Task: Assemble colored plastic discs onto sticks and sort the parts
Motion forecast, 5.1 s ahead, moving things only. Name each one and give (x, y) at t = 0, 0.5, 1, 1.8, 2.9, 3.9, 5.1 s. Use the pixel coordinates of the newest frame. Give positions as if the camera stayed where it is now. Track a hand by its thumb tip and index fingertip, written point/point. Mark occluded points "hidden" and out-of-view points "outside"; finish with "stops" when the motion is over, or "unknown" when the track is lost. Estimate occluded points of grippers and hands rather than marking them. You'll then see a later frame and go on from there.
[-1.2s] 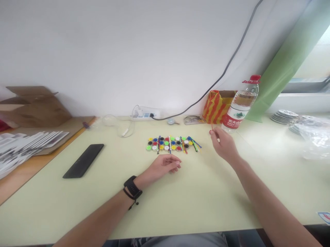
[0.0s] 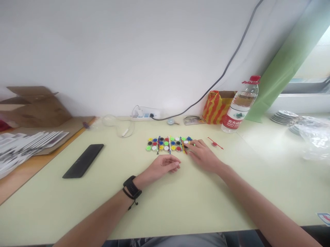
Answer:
black plastic disc: (186, 147) (193, 145) (181, 165) (181, 165) (181, 166) (177, 160) (179, 163)
black plastic stick: hidden hidden hidden (196, 146) (197, 142) (174, 160) (177, 166)
left hand: (182, 164)/(181, 165) (179, 160)/(178, 162) (179, 160)/(178, 160) (179, 162)/(179, 163) (182, 172)/(185, 164) (181, 164)/(183, 160) (181, 166)/(184, 164)
right hand: (192, 153)/(184, 146) (194, 147)/(192, 148) (187, 157)/(188, 159) (195, 149)/(192, 145) (197, 141)/(199, 142) (181, 162)/(182, 157) (183, 161)/(182, 158)

